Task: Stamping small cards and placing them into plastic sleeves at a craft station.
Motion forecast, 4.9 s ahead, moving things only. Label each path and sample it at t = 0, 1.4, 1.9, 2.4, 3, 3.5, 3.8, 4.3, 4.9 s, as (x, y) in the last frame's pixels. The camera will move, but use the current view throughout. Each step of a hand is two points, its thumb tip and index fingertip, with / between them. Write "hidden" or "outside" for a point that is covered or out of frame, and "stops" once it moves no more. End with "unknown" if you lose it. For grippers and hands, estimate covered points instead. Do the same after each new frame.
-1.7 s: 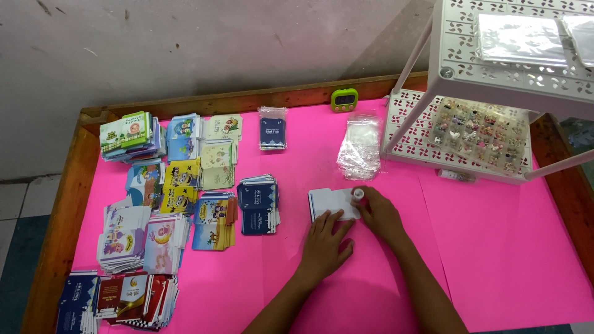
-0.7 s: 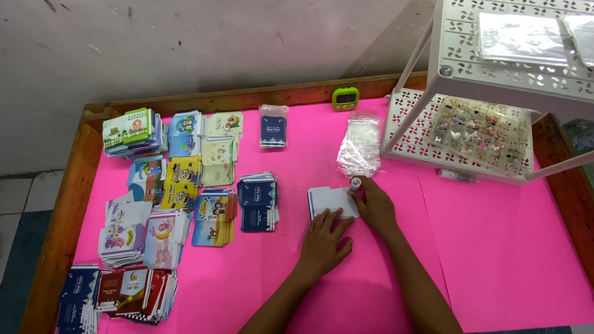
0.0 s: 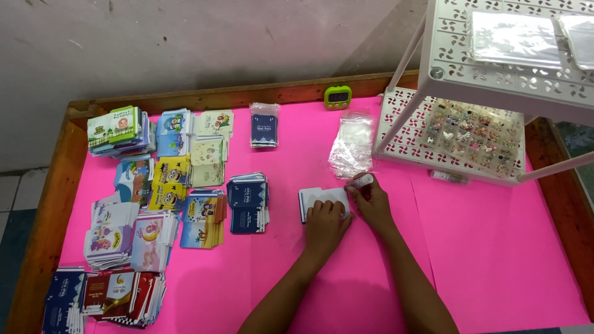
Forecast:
glue stick: (360, 183) (355, 191) (326, 215) (325, 216) (327, 206) (321, 220) (316, 231) (331, 208) (326, 211)
navy printed card envelope: (324, 202) (303, 202) (305, 203) stops
left hand: (352, 214)/(341, 213) (289, 209)/(286, 213) (291, 208)/(288, 212) (293, 211)/(290, 210) (293, 210)/(294, 208) (300, 211)/(294, 207) (300, 211)/(293, 206) (299, 210)/(297, 201) (302, 209)/(306, 204)
right hand: (348, 188)/(353, 181) (348, 196)/(345, 198) (326, 221)/(321, 211) (327, 222)/(322, 214) (325, 213)/(322, 201) (322, 228)/(321, 220) (316, 236)/(319, 234) (327, 215)/(332, 209) (320, 216)/(325, 213)

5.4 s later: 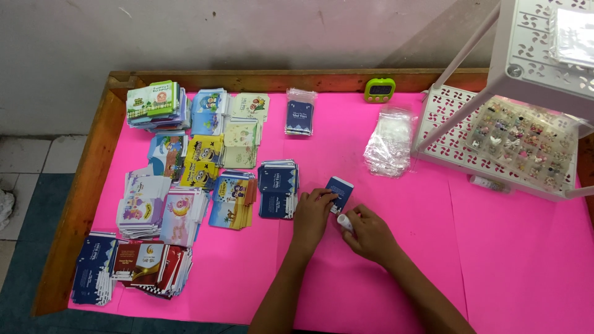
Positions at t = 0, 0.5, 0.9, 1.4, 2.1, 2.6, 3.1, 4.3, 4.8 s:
glue stick: (345, 223) (360, 204) (372, 189) (402, 182) (429, 180) (435, 193) stops
navy printed card envelope: (339, 194) (339, 194) (339, 194) (337, 193) (336, 190) (337, 190) (363, 201) stops
left hand: (332, 200)/(336, 196) (333, 201)/(337, 196) (332, 201)/(336, 196) (350, 209)/(338, 198) (341, 206)/(334, 197) (335, 202)/(332, 194) (348, 208)/(352, 209) (399, 150)/(403, 147) (381, 145)/(374, 144)
right hand: (342, 228)/(347, 223) (352, 208)/(357, 206) (364, 191)/(370, 195) (398, 184)/(398, 178) (424, 190)/(437, 173) (393, 190)/(395, 176) (364, 202)/(358, 194) stops

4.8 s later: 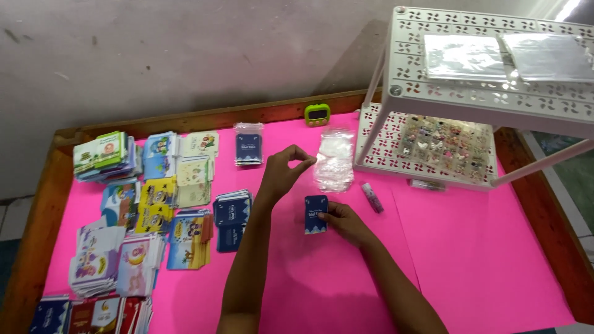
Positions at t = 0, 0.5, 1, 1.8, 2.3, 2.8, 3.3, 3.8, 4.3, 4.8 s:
navy printed card envelope: (316, 214) (329, 201) (308, 188) (315, 172) (316, 174) (311, 184) (307, 196) (306, 197) (299, 194) (298, 188)
clear plastic sleeve: (326, 163) (295, 191) (285, 195) (297, 194) (294, 195) (299, 193) (303, 197) (303, 195) (298, 193) (298, 187)
left hand: (315, 161)/(310, 161) (289, 195)/(284, 193) (288, 199)/(285, 196) (311, 192)/(311, 179) (306, 185)/(311, 182) (305, 188)/(310, 185) (305, 194)/(308, 187) (303, 189)/(307, 185) (314, 190)/(314, 188) (290, 188)/(290, 179)
right hand: (318, 217)/(312, 213) (330, 205)/(328, 200) (315, 187)/(312, 185) (316, 169)/(318, 170) (322, 175)/(325, 163) (316, 177)/(312, 166) (317, 191)/(313, 183) (316, 189)/(311, 178) (306, 200)/(306, 178) (327, 180)/(328, 165)

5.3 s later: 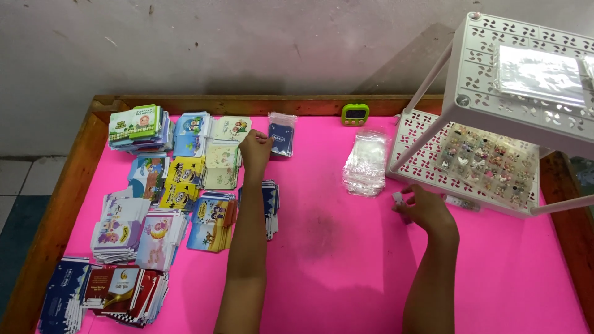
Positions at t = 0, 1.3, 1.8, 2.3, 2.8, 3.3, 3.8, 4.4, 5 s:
glue stick: (401, 204) (391, 207) (386, 206) (382, 205) (380, 205) (374, 204) (371, 201) (348, 203) (312, 212)
navy printed card envelope: (270, 210) (270, 210) (257, 209) (299, 207) (277, 216) (259, 209) (288, 207) (316, 223) (316, 234)
left hand: (273, 141)/(267, 141) (258, 184)/(258, 179) (254, 179)/(254, 176) (274, 186)/(279, 186) (255, 186)/(259, 184) (256, 178)/(259, 177) (281, 189)/(285, 188) (293, 221)/(295, 221) (306, 234)/(307, 229)
right hand: (391, 210)/(402, 195) (389, 211)/(389, 199) (385, 211)/(384, 199) (381, 212)/(377, 195) (380, 211)/(376, 196) (375, 211)/(373, 194) (372, 208)/(368, 189) (351, 211)/(345, 190) (314, 220)/(312, 205)

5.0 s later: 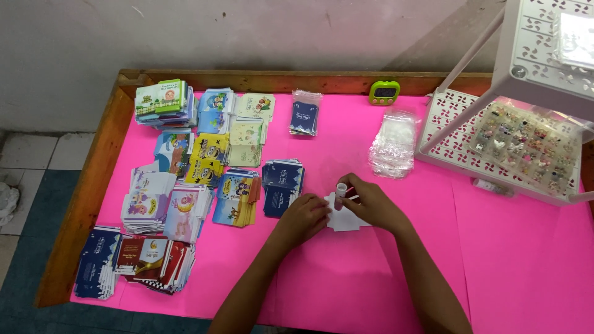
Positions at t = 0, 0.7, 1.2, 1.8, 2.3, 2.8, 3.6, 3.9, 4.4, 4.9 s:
glue stick: (340, 194) (332, 195) (330, 199) (332, 196) (331, 196) (333, 207) (333, 219) (333, 212) stops
left hand: (328, 217)/(329, 212) (325, 219)/(321, 214) (325, 220)/(321, 215) (324, 220)/(319, 201) (325, 219)/(318, 200) (324, 218)/(325, 207) (316, 211)/(325, 206) (316, 211)/(324, 207) (317, 221)/(323, 207) (328, 231)/(325, 207)
right hand: (339, 202)/(336, 187) (332, 202)/(327, 193) (332, 206)/(325, 196) (332, 203)/(326, 192) (332, 204)/(326, 194) (333, 214)/(327, 203) (330, 225)/(326, 215) (330, 219)/(326, 208) stops

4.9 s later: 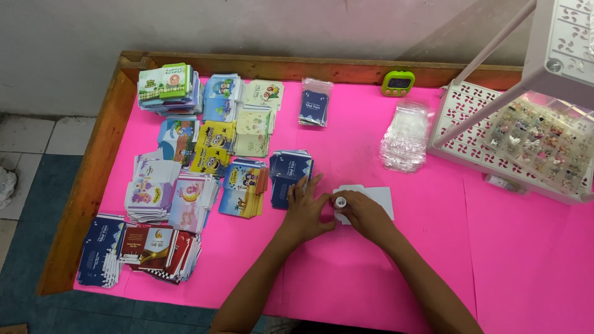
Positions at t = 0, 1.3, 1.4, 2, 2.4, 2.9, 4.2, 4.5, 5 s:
glue stick: (341, 203) (342, 205) (344, 211) (343, 199) (340, 186) (339, 184) (338, 184) (342, 194) (342, 200)
right hand: (339, 210)/(334, 200) (339, 211)/(335, 201) (342, 216)/(336, 207) (343, 206)/(336, 193) (340, 193)/(333, 182) (341, 192)/(334, 181) (337, 190)/(334, 177) (342, 203)/(337, 190) (342, 207)/(336, 193)

